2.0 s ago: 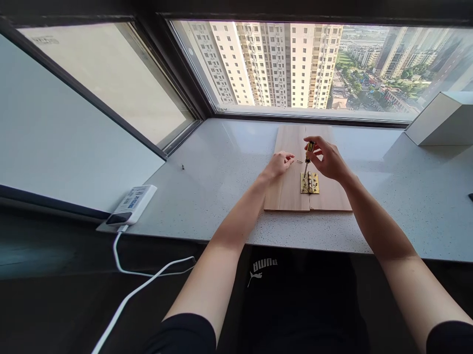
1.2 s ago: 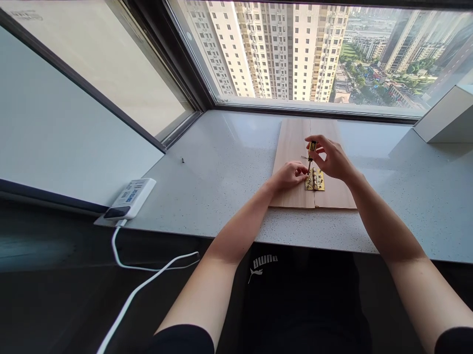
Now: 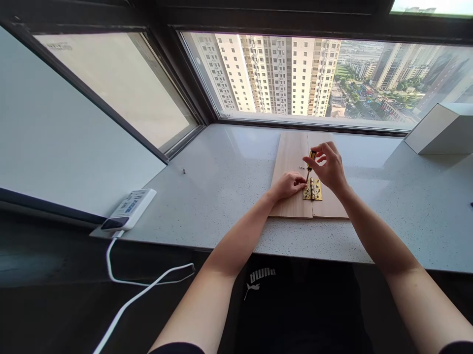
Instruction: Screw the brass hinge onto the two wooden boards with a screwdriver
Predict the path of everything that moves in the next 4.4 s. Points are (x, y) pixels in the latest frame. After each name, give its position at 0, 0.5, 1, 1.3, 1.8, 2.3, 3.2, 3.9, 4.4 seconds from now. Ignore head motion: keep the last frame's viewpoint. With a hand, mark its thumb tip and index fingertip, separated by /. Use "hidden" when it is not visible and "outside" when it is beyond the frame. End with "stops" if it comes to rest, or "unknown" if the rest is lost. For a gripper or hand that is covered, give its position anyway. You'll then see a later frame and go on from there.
right hand: (304, 156)/(311, 154) (305, 158)/(304, 156) (306, 157)/(303, 153) (305, 156)/(306, 155) (304, 157)/(303, 153) (304, 158)/(302, 149) (304, 158)/(301, 151) stops

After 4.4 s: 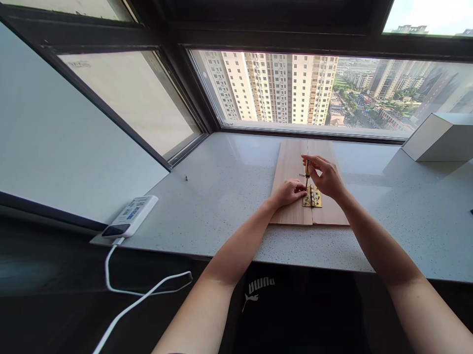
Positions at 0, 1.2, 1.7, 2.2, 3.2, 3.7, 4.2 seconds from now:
right hand: (306, 166)/(298, 159) (307, 166)/(299, 157) (305, 166)/(301, 157) (307, 166)/(303, 157) (308, 167)/(303, 152) (309, 167)/(304, 150) (307, 170)/(301, 152)

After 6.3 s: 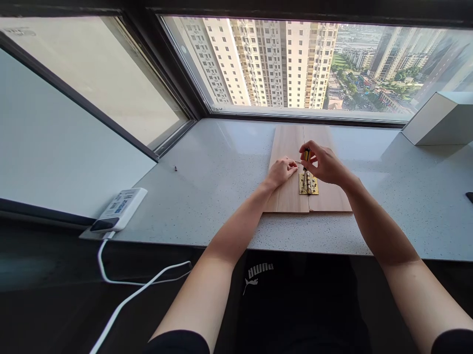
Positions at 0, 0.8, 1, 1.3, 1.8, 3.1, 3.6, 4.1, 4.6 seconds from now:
yellow and black screwdriver: (306, 159) (302, 163) (303, 164) (302, 163) (301, 165) (296, 169) (304, 166) stops
left hand: (296, 168)/(296, 170) (301, 180)/(304, 181) (304, 180)/(306, 182) (307, 181)/(308, 183) (311, 183)/(303, 185) unknown
right hand: (302, 162)/(301, 156) (296, 159)/(289, 155) (299, 158)/(290, 156) (295, 160)/(289, 153) (297, 163)/(288, 159) (288, 169)/(284, 159) (296, 159)/(291, 156) stops

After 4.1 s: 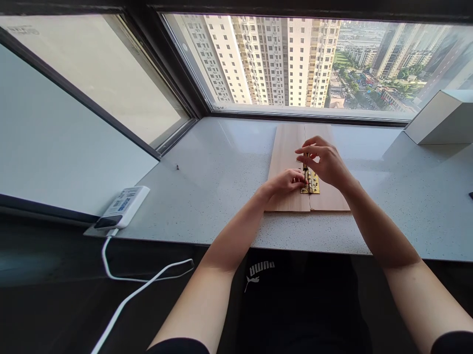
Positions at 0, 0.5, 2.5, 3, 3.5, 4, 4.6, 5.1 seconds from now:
right hand: (298, 158)/(293, 154) (299, 158)/(293, 155) (307, 161)/(309, 165) (305, 163)/(305, 167) (304, 160)/(307, 170) (306, 162)/(304, 164) (306, 167)/(306, 165) (304, 165)/(307, 168)

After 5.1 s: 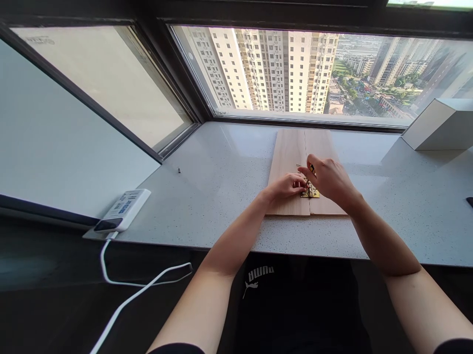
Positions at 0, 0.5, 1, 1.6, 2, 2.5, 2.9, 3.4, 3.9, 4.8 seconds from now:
yellow and black screwdriver: (311, 172) (311, 171) (312, 173) (312, 170) (312, 170) (318, 157) (316, 166) (314, 166) (309, 176) (315, 172)
small metal screw: (305, 186) (305, 186) (305, 186) (305, 186) (305, 185) (304, 178) (293, 171) stops
left hand: (305, 190)/(306, 192) (306, 191)/(307, 191) (305, 190)/(307, 191) (306, 190)/(306, 191) (307, 191)/(306, 191) (305, 180)/(306, 180) (294, 172)/(294, 165) (295, 171)/(295, 169) (295, 168)/(296, 168) (305, 198)/(303, 196)
right hand: (304, 169)/(307, 172) (309, 168)/(308, 168) (309, 163)/(310, 165) (311, 171)/(307, 165) (311, 168)/(308, 167) (320, 153)/(317, 152) (313, 166)/(316, 168) (310, 168)/(312, 170) (305, 163)/(309, 173) (307, 167)/(312, 170)

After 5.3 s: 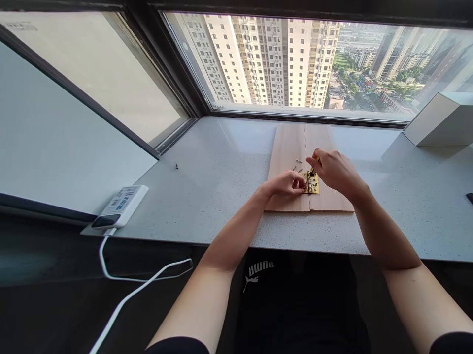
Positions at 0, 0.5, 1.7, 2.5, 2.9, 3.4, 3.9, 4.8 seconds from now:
right hand: (308, 161)/(313, 167) (310, 163)/(310, 167) (306, 164)/(310, 164) (308, 166)/(313, 166) (308, 169)/(312, 164) (311, 170)/(309, 165) (309, 166)/(313, 164) (308, 166)/(309, 163)

